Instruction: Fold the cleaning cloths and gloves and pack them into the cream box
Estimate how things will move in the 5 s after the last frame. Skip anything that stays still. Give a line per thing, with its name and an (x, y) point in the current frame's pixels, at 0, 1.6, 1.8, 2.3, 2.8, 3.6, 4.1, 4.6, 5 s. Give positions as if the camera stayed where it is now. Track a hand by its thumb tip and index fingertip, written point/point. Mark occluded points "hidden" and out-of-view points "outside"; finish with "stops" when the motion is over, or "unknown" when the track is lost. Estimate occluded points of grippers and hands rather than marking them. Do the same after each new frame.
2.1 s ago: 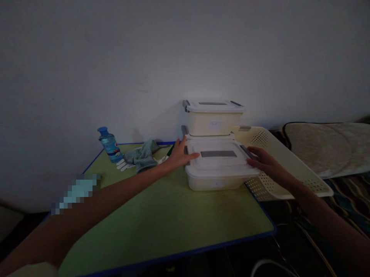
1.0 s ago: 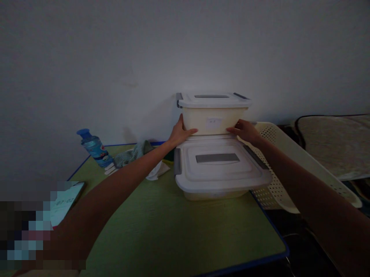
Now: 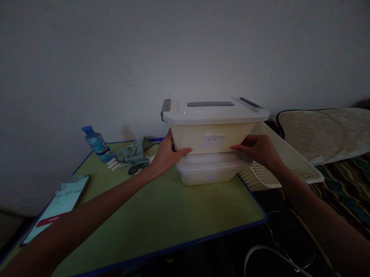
cream storage box: (213, 137) (219, 145) (220, 145) (223, 144) (239, 107) (216, 72) (214, 75) (211, 76) (210, 76)
white lid with grey handle: (212, 106) (220, 113) (220, 112) (225, 108) (254, 45) (220, 31) (217, 44) (213, 50) (212, 51)
cream storage box with lid: (210, 169) (212, 173) (212, 174) (213, 178) (226, 168) (210, 124) (208, 118) (206, 112) (206, 111)
left hand: (189, 148)/(181, 127) (193, 168)/(180, 142) (195, 167)/(182, 142) (195, 166)/(182, 142) (195, 144)/(187, 123) (192, 104)/(185, 95) (194, 101)/(188, 95) (192, 99)/(186, 93) (192, 98)/(186, 93)
right hand: (231, 145)/(235, 147) (239, 155)/(235, 144) (238, 155)/(234, 146) (242, 156)/(237, 148) (266, 133)/(254, 129) (239, 95)/(243, 104) (233, 92)/(238, 100) (226, 90)/(231, 97) (227, 90)/(231, 97)

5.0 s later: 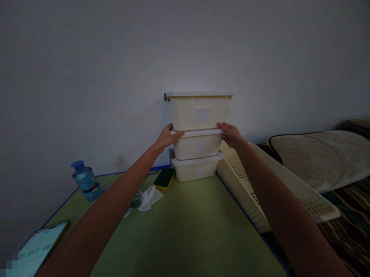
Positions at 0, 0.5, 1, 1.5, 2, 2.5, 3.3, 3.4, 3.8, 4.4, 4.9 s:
cream storage box: (199, 112) (199, 112) (202, 99) (217, 143) (210, 212) (204, 224) (203, 230) (202, 232) (201, 241) (202, 233) (201, 234)
white lid with grey handle: (198, 94) (198, 94) (202, 78) (215, 97) (207, 167) (202, 185) (203, 191) (202, 191) (202, 193) (201, 190) (201, 190)
right hand: (216, 123)/(221, 128) (216, 123)/(217, 122) (220, 116)/(219, 110) (238, 156)/(236, 140) (236, 222)/(234, 206) (229, 238)/(227, 215) (228, 243)/(229, 228) (230, 246)/(229, 228) (245, 200)/(238, 188) (228, 185)/(223, 169) (231, 186)/(226, 173)

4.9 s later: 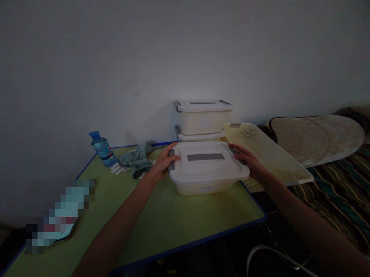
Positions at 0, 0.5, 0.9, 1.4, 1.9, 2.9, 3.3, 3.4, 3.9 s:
cream storage box: (208, 184) (207, 190) (206, 191) (209, 174) stops
white lid with grey handle: (206, 158) (207, 162) (207, 162) (207, 163) (207, 163) (218, 130) (211, 112) (210, 111) (207, 102)
left hand: (181, 157)/(177, 142) (179, 157)/(177, 142) (177, 158)/(178, 143) (169, 156)/(173, 145) (163, 179)/(171, 150) (180, 150)/(176, 117) (182, 127)/(178, 104) (183, 121)/(179, 102) (184, 106)/(179, 101)
right hand: (233, 155)/(229, 146) (233, 151)/(227, 146) (228, 157)/(226, 145) (233, 154)/(230, 146) (252, 190)/(244, 164) (258, 147)/(259, 123) (243, 121)/(240, 108) (240, 118)/(237, 108) (234, 105)/(231, 103)

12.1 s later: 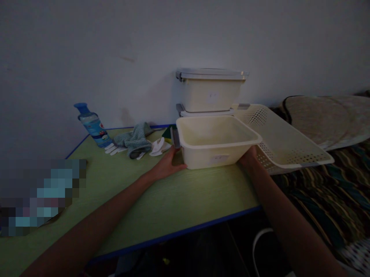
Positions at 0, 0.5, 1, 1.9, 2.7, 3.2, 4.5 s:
grey-green cleaning cloth: (134, 141) (134, 141) (134, 141) (137, 137) (119, 125) (130, 167) (139, 163)
white glove: (160, 146) (160, 146) (160, 146) (154, 147) (145, 152) hidden hidden
left hand: (188, 166)/(185, 147) (185, 163)/(184, 148) (183, 161)/(184, 150) (143, 154)/(143, 147) (106, 124)/(117, 127) (126, 148)/(133, 158) (144, 155)/(149, 147)
right hand: (245, 131)/(238, 127) (245, 136)/(239, 135) unknown

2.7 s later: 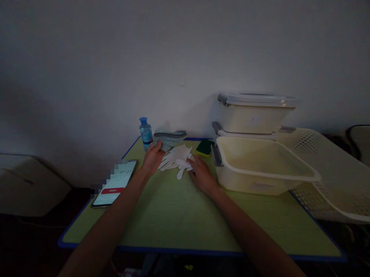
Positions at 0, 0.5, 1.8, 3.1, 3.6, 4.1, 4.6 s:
grey-green cleaning cloth: (168, 139) (173, 177) (180, 174) (172, 177) (162, 153) (168, 153) (168, 151)
white glove: (183, 164) hidden hidden (190, 156) (187, 158) (182, 160) (181, 160)
left hand: (162, 138)/(166, 141) (175, 161)/(176, 169) (185, 168)/(187, 161) (167, 156)/(169, 154) (151, 148)/(153, 141) (165, 161)/(162, 143) (163, 159)/(168, 144)
right hand: (191, 171)/(186, 160) (191, 173)/(191, 152) (193, 176)/(185, 153) (193, 174)/(186, 179) (191, 168)/(190, 160) (182, 177)/(180, 167) (182, 177)/(179, 169)

